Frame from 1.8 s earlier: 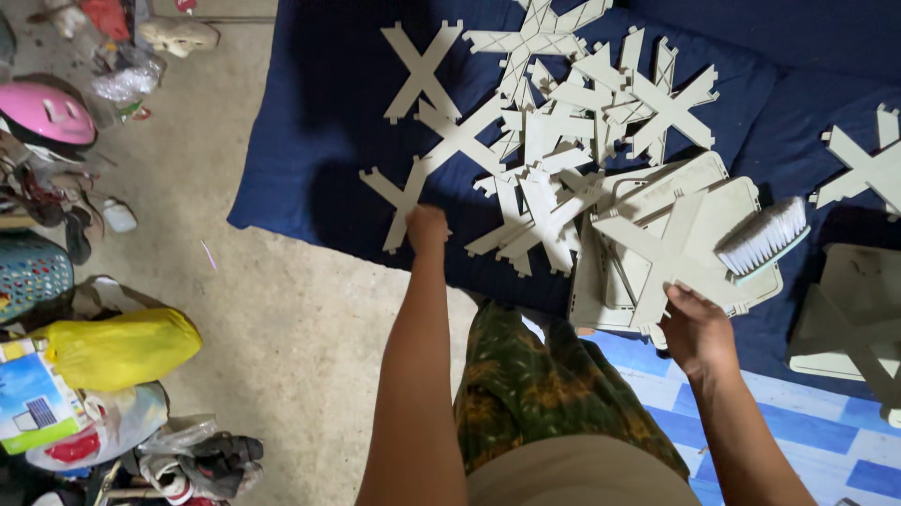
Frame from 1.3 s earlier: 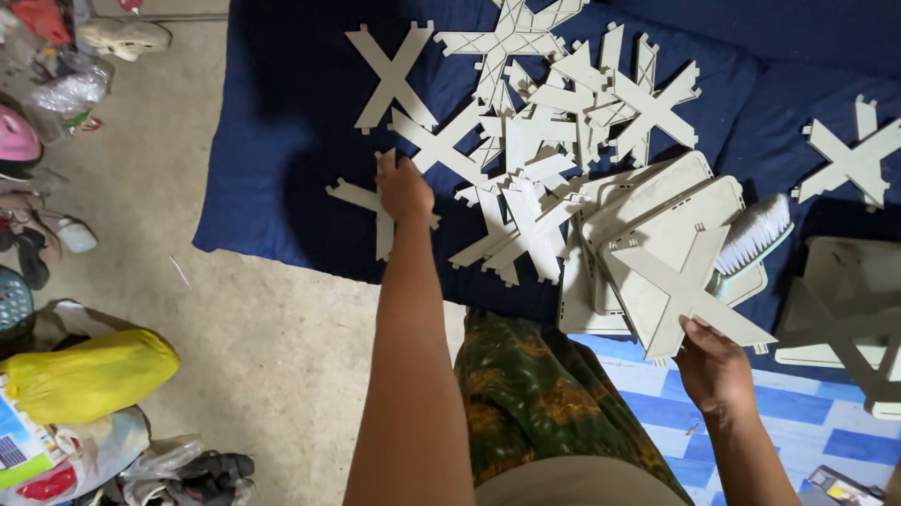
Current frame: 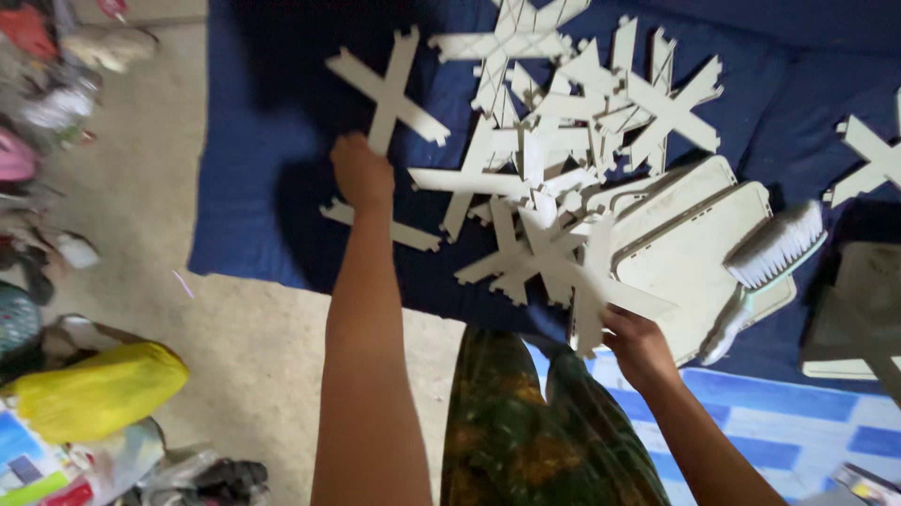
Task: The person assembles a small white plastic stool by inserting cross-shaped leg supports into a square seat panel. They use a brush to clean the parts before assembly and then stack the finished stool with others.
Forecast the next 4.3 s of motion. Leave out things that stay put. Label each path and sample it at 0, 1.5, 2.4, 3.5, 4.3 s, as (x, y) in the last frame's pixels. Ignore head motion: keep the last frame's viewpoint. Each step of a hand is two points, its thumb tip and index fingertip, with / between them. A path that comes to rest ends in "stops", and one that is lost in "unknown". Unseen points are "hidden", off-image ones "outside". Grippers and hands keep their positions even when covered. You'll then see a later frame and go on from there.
white cross-shaped leg support: (591, 277) (824, 498) (612, 440) outside outside
light blue cleaning brush: (767, 263) (699, 239) (446, 463) outside outside
left hand: (375, 151)/(368, 144) (639, 276)/(629, 259) (463, 463)/(449, 452) outside outside
right hand: (610, 314)/(600, 305) outside (635, 485)/(614, 449) outside outside

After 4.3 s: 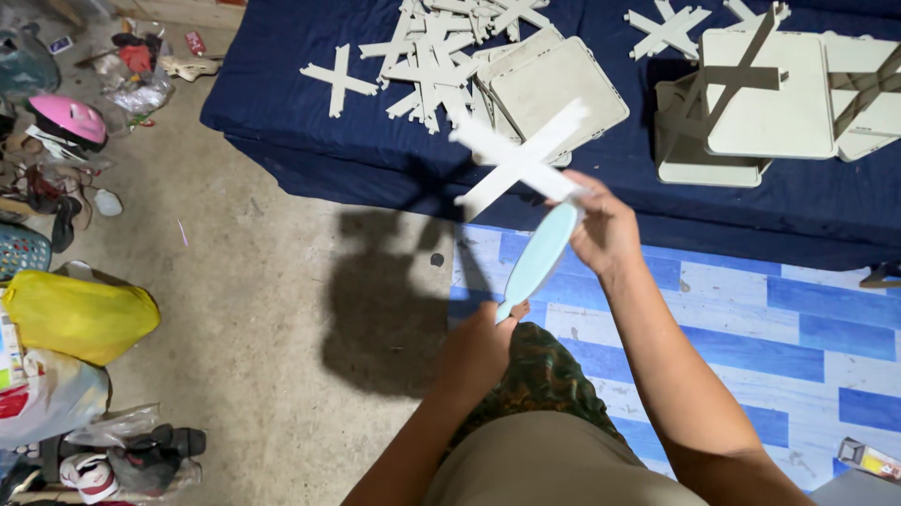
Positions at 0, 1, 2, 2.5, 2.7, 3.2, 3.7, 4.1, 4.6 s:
white cross-shaped leg support: (520, 163) (521, 163) (593, 156) (620, 207) (637, 221) (732, 252) (835, 148) outside outside
light blue cleaning brush: (538, 257) (477, 180) (536, 264) (524, 260) (511, 243) (506, 143) (609, 101) stops
left hand: (519, 315)/(510, 310) (469, 249)/(468, 246) (494, 312)/(488, 312) (498, 298)/(484, 298) (496, 285)/(484, 283) (522, 175)/(508, 171) outside outside outside
right hand: (582, 203)/(568, 177) (542, 204)/(537, 225) (651, 171)/(578, 191) (634, 233)/(606, 255) (655, 239)/(620, 257) (767, 276)/(721, 295) outside/(897, 152) outside outside

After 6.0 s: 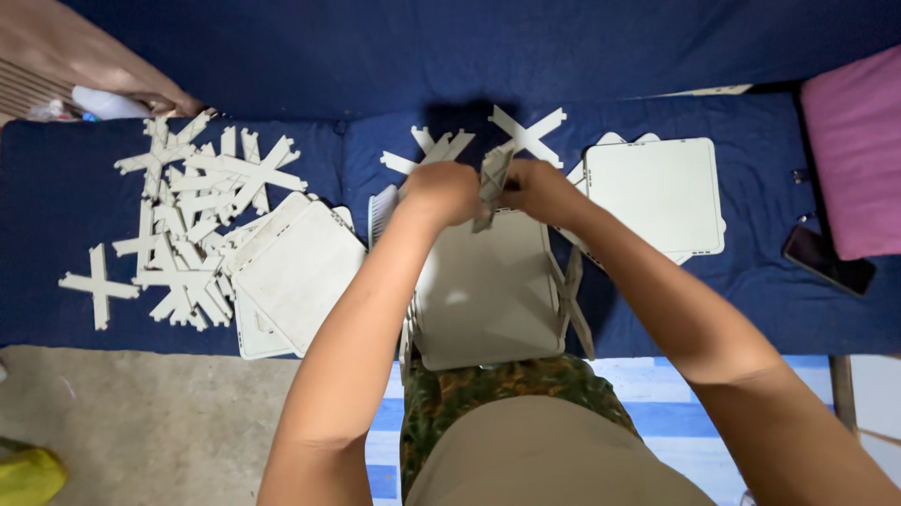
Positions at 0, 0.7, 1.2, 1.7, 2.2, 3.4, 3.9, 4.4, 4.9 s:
white cross-shaped leg support: (491, 186) (488, 183) (492, 189) (491, 194) (487, 201) (472, 182) stops
light blue cleaning brush: (381, 218) (381, 218) (381, 218) (381, 218) (381, 218) (381, 218) (394, 236) (390, 229) (371, 238)
partly assembled white plastic stool: (487, 288) (487, 288) (487, 288) (487, 288) (487, 288) (470, 272) stops
left hand: (480, 211)/(463, 200) (453, 193)/(454, 193) (460, 194)/(459, 197) (459, 207)/(459, 208) (457, 208)/(456, 211) (409, 293)/(415, 275) (364, 304)/(357, 299) (379, 302)/(366, 298) (378, 353)/(369, 354)
right hand: (495, 201)/(491, 189) (538, 194)/(530, 201) (509, 202)/(514, 215) (510, 207)/(515, 214) (512, 213)/(515, 217) (559, 269)/(552, 265) (588, 349)/(586, 347) (609, 367)/(600, 364) (653, 243)/(663, 258)

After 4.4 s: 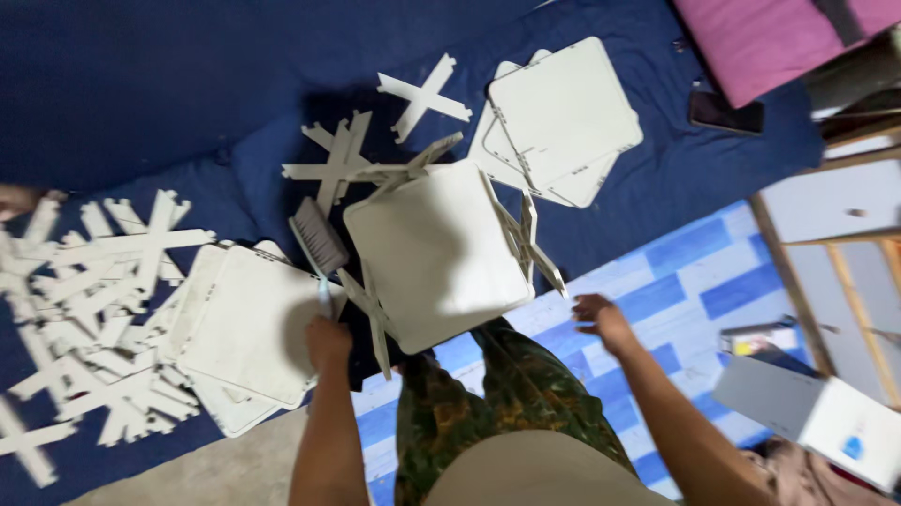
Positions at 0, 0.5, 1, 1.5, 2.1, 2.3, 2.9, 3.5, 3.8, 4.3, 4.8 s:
light blue cleaning brush: (320, 246) (301, 266) (298, 254) (267, 244) (544, 383) (553, 386) outside (528, 249) (526, 196) (543, 308) (543, 308)
cracked white square panel: (565, 114) (559, 112) (587, 105) (742, 169) (746, 326) (826, 359) (845, 331) (882, 354) (854, 367) (841, 407) (744, 424)
left hand: (341, 326)/(326, 328) (363, 376)/(355, 381) (319, 340)/(292, 328) (289, 332)/(273, 325) (463, 455)/(476, 418) (464, 468)/(468, 438) (756, 438)/(782, 411) (514, 298)/(500, 291) (578, 270)/(562, 244) (656, 349)/(655, 312) (582, 348)/(582, 338)
right hand: (585, 297)/(576, 296) (584, 159)/(597, 170) (615, 151)/(622, 151) (785, 249)/(830, 236) (825, 353)/(833, 330) (880, 381)/(886, 352) outside outside outside outside/(898, 339) (869, 381)/(834, 341)

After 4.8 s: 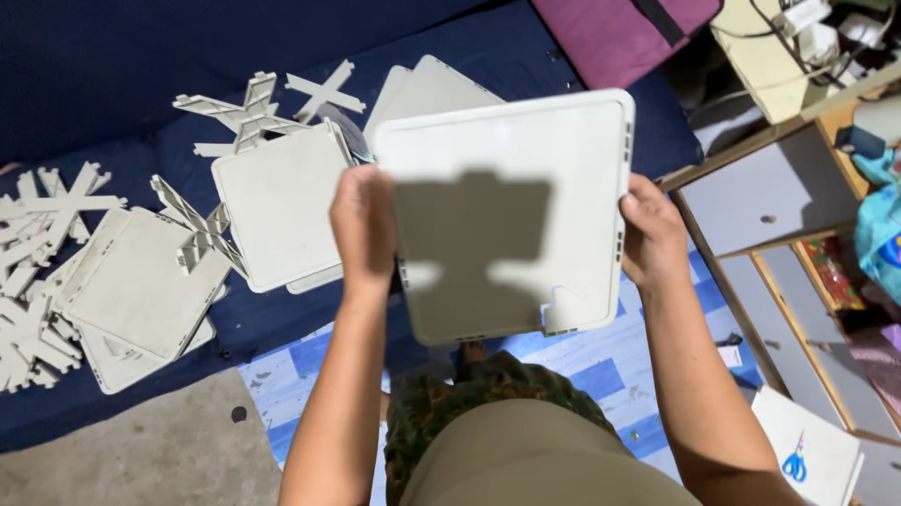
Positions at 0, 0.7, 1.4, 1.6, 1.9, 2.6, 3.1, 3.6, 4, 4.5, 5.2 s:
cracked white square panel: (507, 218) (413, 266) (338, 204) (352, 201) (349, 168) (380, 234) (322, 174) (327, 177) (322, 174) stops
left hand: (381, 173)/(388, 174) (337, 296)/(335, 286) (243, 241)/(247, 223) (257, 234)/(256, 219) (279, 245)/(279, 242) (280, 249)/(263, 208) (219, 182)/(223, 170) (236, 176)/(241, 164) (231, 177)/(235, 167) (223, 181)/(227, 173) (231, 188)/(234, 180)
right hand: (631, 200)/(612, 182) (472, 221)/(460, 215) (434, 261)/(452, 198) (446, 263)/(463, 198) (492, 227)/(492, 206) (413, 174)/(391, 140) (412, 115)/(405, 110) (412, 147)/(410, 138) (409, 148)/(407, 153) (404, 155)/(410, 163) (388, 121)/(381, 121)

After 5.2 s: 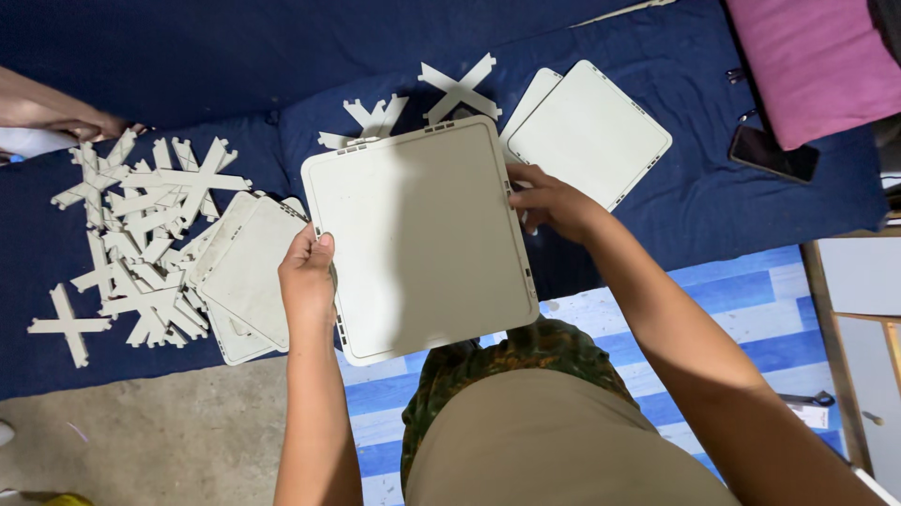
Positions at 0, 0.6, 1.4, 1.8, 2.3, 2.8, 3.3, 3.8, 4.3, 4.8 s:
cracked white square panel: (420, 239) (419, 243) (414, 236) (412, 238) (414, 240) (413, 242) (420, 237) (418, 229) (415, 221) (426, 215)
left hand: (328, 236)/(330, 220) (329, 234)/(327, 215) (320, 235)/(323, 218) (319, 235)/(323, 220) (323, 234)/(320, 221) (321, 235)/(320, 226) (326, 245)/(326, 238) (349, 294)/(350, 278) (352, 293)/(350, 278) (360, 289)/(362, 279)
right hand: (513, 195)/(497, 173) (511, 215)/(487, 187) (514, 213)/(484, 193) (512, 220)/(485, 190) (505, 218)/(486, 201) (502, 211)/(484, 202) (527, 208)/(521, 193) (525, 295)/(513, 259) (521, 295)/(512, 251) (533, 266)/(522, 243)

